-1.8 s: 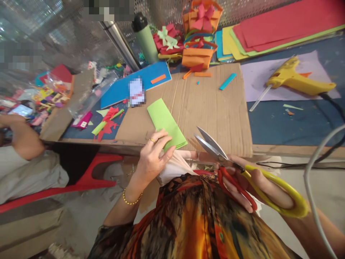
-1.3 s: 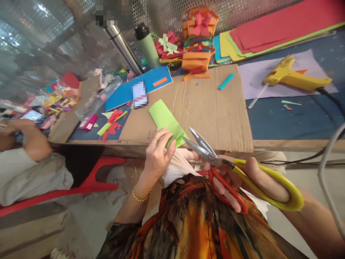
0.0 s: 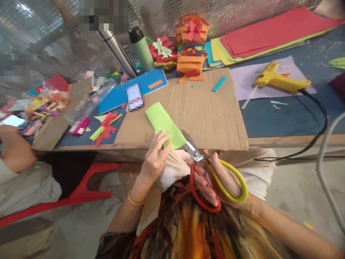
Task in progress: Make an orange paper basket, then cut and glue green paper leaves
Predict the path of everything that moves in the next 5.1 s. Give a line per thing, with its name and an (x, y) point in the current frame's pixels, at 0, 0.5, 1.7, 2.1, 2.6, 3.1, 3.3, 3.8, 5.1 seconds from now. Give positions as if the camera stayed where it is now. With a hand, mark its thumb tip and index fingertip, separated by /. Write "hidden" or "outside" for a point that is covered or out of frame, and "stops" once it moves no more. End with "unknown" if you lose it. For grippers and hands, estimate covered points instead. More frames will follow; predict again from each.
scissors with yellow and red handles: (203, 163) (200, 160) (195, 155) (193, 155) (192, 154) (193, 155) (193, 157) (192, 157) (194, 162)
long folded green paper: (165, 126) (165, 126) (165, 126) (165, 126) (165, 127) (166, 130) (166, 131) (166, 132) (164, 136)
left hand: (166, 150)/(175, 146) (166, 150)/(174, 146) (170, 150)/(178, 139) (171, 150)/(177, 140) (171, 152)/(178, 142) (169, 156)/(178, 145) (170, 157)/(178, 146) (168, 158)/(178, 147) (167, 148)/(169, 154)
right hand: (210, 150)/(186, 163) (208, 148)/(184, 160) (201, 146)/(182, 157) (190, 150)/(180, 155) (190, 146)/(180, 156) (192, 147)/(178, 158) (195, 145)/(185, 172) (190, 148)/(190, 176) (196, 156)/(194, 179)

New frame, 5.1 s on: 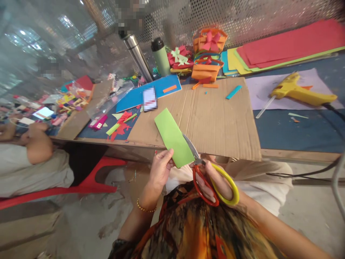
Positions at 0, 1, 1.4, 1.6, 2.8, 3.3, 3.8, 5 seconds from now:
scissors with yellow and red handles: (202, 166) (212, 182) (211, 182) (210, 182) (207, 183) (207, 182) hidden (221, 112)
long folded green paper: (174, 137) (176, 149) (182, 148) (182, 148) (180, 151) (184, 152) (188, 156) (170, 150)
left hand: (177, 149)/(176, 155) (173, 150)/(179, 152) (182, 155)/(187, 156) (183, 156)/(189, 155) (186, 160)/(188, 163) (188, 162)/(189, 168) (192, 164)/(193, 170) (169, 149)/(173, 153)
right hand: (205, 160)/(200, 183) (219, 189)/(206, 190) (222, 193)/(198, 182) (220, 193)/(195, 178) (211, 193)/(194, 178) (210, 192)/(195, 178) unknown

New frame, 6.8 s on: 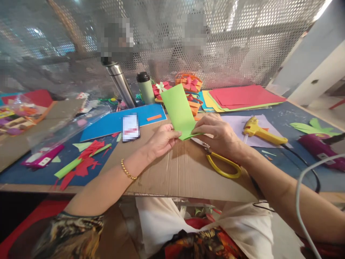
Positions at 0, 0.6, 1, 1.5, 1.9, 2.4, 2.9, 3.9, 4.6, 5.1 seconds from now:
long folded green paper: (180, 113) (191, 114) (194, 115) (194, 116) (194, 116) (182, 122) (168, 119) (170, 110) (178, 110) (174, 106)
left hand: (187, 133)/(185, 129) (192, 133)/(191, 133) (190, 138)/(195, 133) (188, 127)/(196, 130) (193, 134)/(197, 133) (185, 126)/(190, 124) (178, 119)/(176, 119) (188, 129)/(185, 125) (193, 133)/(191, 131) (194, 132)/(189, 129)
right hand: (192, 134)/(189, 137) (194, 131)/(195, 133) (195, 130)/(196, 131) (195, 128)/(197, 130) (194, 128)/(197, 130) (192, 132)/(196, 134) (190, 137)/(188, 138) (192, 130)/(191, 135) (194, 128)/(194, 133) (191, 124)/(200, 130)

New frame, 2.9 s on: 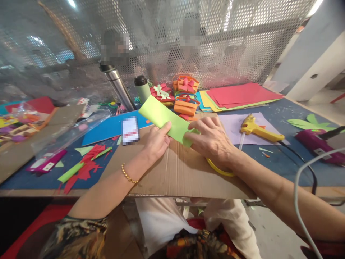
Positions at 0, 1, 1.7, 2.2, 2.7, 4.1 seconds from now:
long folded green paper: (167, 120) (167, 112) (175, 112) (172, 108) (170, 107) (182, 116)
left hand: (176, 120)/(174, 120) (186, 130)/(183, 126) (191, 133)/(189, 132) (191, 133)/(187, 130) (188, 129)/(185, 129) (192, 139)/(187, 134)
right hand: (189, 137)/(187, 139) (190, 130)/(190, 136) (192, 129)/(192, 133) (189, 125)/(198, 130) (186, 130)/(195, 138) (183, 133)/(200, 142)

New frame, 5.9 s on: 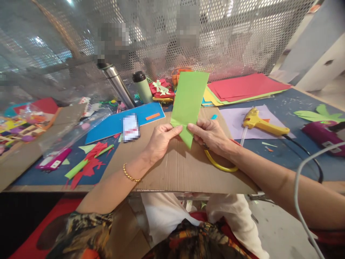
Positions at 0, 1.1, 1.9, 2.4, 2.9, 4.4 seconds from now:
scissors with yellow and red handles: (215, 157) (207, 127) (204, 135) (204, 136) (203, 136) (199, 133)
long folded green paper: (189, 104) (159, 89) (184, 95) (187, 95) (186, 97) (193, 112)
left hand: (189, 125)/(184, 134) (159, 108)/(158, 114) (174, 119)/(171, 126) (176, 120)/(171, 127) (175, 121)/(170, 130) (180, 129)/(172, 133)
right hand: (185, 121)/(196, 137) (197, 140)/(197, 136) (193, 142)/(195, 140) (192, 143)/(197, 144) (193, 142)/(193, 143) (186, 134)/(194, 142)

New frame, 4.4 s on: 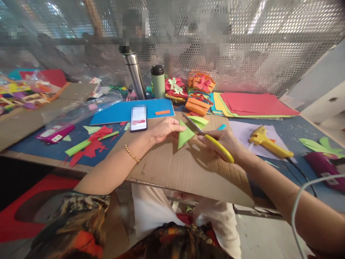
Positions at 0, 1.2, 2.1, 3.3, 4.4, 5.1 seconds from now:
scissors with yellow and red handles: (208, 138) (209, 147) stops
small folded green paper piece: (185, 134) (194, 130) (193, 132) (191, 128) (194, 130) (196, 132)
left hand: (190, 130)/(180, 132) (195, 133)/(192, 132) (199, 131)/(194, 133) (192, 126)/(193, 128) (198, 129)/(193, 129) (196, 132)/(193, 133)
right hand: (194, 137)/(199, 146) (202, 129)/(210, 139) (194, 126)/(205, 140) (197, 134)/(191, 137) (200, 129)/(207, 136) (194, 132)/(200, 135)

